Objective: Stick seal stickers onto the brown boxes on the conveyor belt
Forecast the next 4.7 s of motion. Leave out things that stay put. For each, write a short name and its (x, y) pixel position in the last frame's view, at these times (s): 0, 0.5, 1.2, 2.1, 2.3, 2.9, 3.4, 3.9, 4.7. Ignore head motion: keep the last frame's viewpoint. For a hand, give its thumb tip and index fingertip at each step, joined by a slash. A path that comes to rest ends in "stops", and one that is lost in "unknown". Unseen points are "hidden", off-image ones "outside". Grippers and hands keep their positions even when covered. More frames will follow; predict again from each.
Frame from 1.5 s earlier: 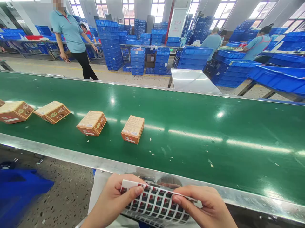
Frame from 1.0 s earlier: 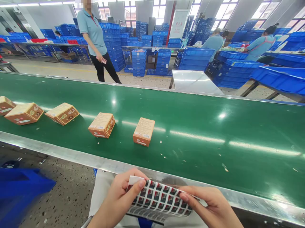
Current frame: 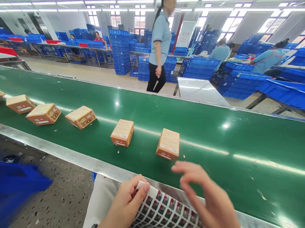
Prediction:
sheet of seal stickers: (162, 210) (147, 214) (164, 225) (184, 208) (174, 206) (178, 198) (179, 210) (183, 216) (173, 194)
brown box: (168, 144) (169, 159) (182, 163) outside stops
brown box: (122, 133) (122, 133) (122, 133) (122, 133) (122, 133) (122, 133) (190, 147) (197, 149) (280, 171)
left hand: (150, 182)/(145, 200) (170, 223)/(166, 221) (185, 206)/(182, 219) (173, 178)/(171, 195) (173, 181)/(173, 187) (173, 177)/(174, 185) (194, 184)/(188, 192) (208, 193)/(194, 193) (171, 170)/(169, 180)
right hand: (180, 175)/(178, 174) (168, 150)/(172, 132) (193, 154)/(189, 154) (202, 174)/(198, 170) (187, 187)/(181, 186) (195, 167)/(194, 169) (200, 142)/(198, 144) (207, 144)/(212, 146) (188, 180)/(182, 176)

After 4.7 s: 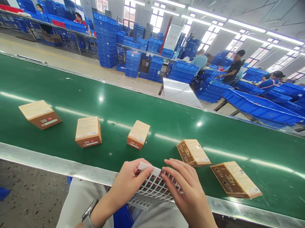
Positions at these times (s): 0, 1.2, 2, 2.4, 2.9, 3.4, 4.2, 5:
sheet of seal stickers: (153, 189) (149, 197) (156, 204) (158, 210) (167, 213) (163, 201) (170, 208) (171, 209)
brown box: (139, 135) (139, 135) (171, 148) (177, 156) (184, 157) (287, 179) stops
brown box: (89, 132) (89, 132) (89, 132) (89, 132) (89, 132) (89, 132) (173, 151) (187, 154)
left hand: (153, 167)/(151, 176) (157, 176)/(159, 181) (169, 190)/(174, 190) (174, 202)/(179, 204) (187, 205)/(191, 207) (167, 179)/(168, 185) (174, 192)/(178, 193) (188, 191)/(193, 194)
right hand: (167, 175)/(162, 171) (167, 175)/(161, 178) (172, 139)/(177, 131) (186, 148)/(181, 151) (191, 151)/(193, 155) (187, 169)/(182, 166) (184, 145)/(181, 149) (191, 142)/(196, 143)

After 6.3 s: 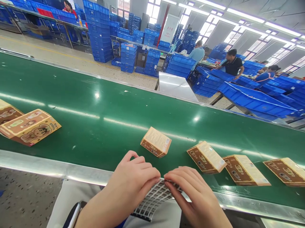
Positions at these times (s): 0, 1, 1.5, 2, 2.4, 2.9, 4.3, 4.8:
sheet of seal stickers: (153, 199) (163, 200) (157, 206) (166, 207) (173, 213) (127, 218) (135, 192) (145, 196)
brown box: (156, 142) (169, 149) (171, 156) (178, 158) (249, 177) stops
brown box: (31, 127) (31, 127) (31, 127) (31, 127) (31, 127) (104, 143) (147, 148) (147, 148)
left hand: (160, 173)/(155, 185) (155, 184)/(158, 192) (160, 187)/(162, 197) (171, 190)/(173, 199) (162, 198)/(165, 205) (115, 214)/(115, 220) (132, 181)/(133, 189) (139, 181)/(140, 190)
right hand: (172, 180)/(165, 181) (173, 146)/(179, 132) (179, 146)/(175, 148) (184, 148)/(187, 152) (202, 151)/(203, 150) (112, 147)/(118, 129) (149, 180)/(144, 175) (165, 176)/(161, 182)

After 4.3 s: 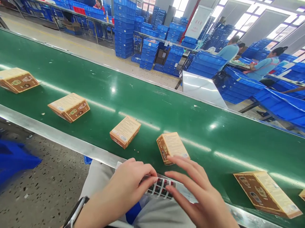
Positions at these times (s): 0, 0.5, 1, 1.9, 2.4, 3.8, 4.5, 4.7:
sheet of seal stickers: (157, 187) (165, 194) (174, 197) (171, 217) (150, 213) (173, 207) (178, 205) (173, 195)
brown box: (173, 148) (173, 148) (193, 154) (304, 197) stops
brown box: (125, 132) (125, 132) (125, 132) (158, 144) (158, 151) (190, 163) outside outside
left hand: (152, 176)/(154, 184) (159, 177)/(160, 186) (184, 182)/(181, 191) (163, 200)/(166, 203) (160, 185)/(162, 194) (179, 201)/(177, 210) (183, 196)/(182, 201) (175, 186)/(174, 192)
right hand: (174, 179)/(169, 174) (189, 180)/(185, 184) (199, 146)/(193, 146) (166, 142)/(169, 132) (172, 186)/(171, 187) (199, 156)/(193, 154) (218, 166)/(217, 165) (191, 191)/(187, 186)

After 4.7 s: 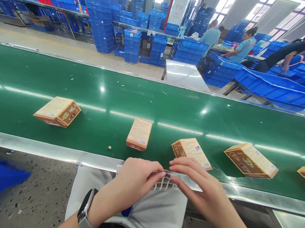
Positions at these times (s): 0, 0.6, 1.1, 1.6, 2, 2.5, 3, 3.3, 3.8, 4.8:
sheet of seal stickers: (160, 182) (147, 195) (141, 203) (153, 184) (170, 193) (171, 189) (177, 187) (159, 181) (141, 201) (138, 200)
brown box: (140, 134) (140, 134) (140, 134) (140, 134) (168, 144) (178, 147) (186, 149) (264, 168) stops
left hand: (161, 174)/(161, 179) (157, 168)/(155, 176) (157, 168)/(155, 178) (156, 166)/(155, 175) (165, 190)/(163, 195) (170, 182)/(169, 190) (178, 183)/(176, 188) (161, 170)/(159, 177) (155, 180)/(149, 183) (150, 170)/(148, 178)
right hand: (175, 175)/(171, 172) (170, 170)/(162, 171) (170, 169)/(162, 173) (180, 169)/(175, 169) (175, 144)/(185, 130) (185, 139)/(182, 141) (200, 139)/(206, 137) (172, 177)/(171, 160) (163, 180)/(161, 186) (170, 171)/(167, 176)

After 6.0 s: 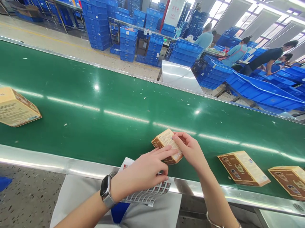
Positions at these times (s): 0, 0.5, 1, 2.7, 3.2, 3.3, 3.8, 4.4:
sheet of seal stickers: (150, 193) (154, 189) (134, 198) (133, 190) (133, 189) (136, 192) (133, 204) (136, 205)
brown box: (168, 145) (241, 172) stops
small shiny seal sticker: hidden hidden hidden hidden (163, 156) (163, 157) (153, 159) (150, 157)
left hand: (166, 177)/(163, 184) (163, 172)/(162, 178) (137, 179)/(138, 182) (139, 181)/(140, 180) (117, 215)/(132, 207) (121, 212)/(134, 207) (135, 189)/(134, 183) (141, 195)/(134, 192)
right hand: (173, 135)/(173, 139) (187, 139)/(187, 136) (153, 177)/(153, 174) unknown

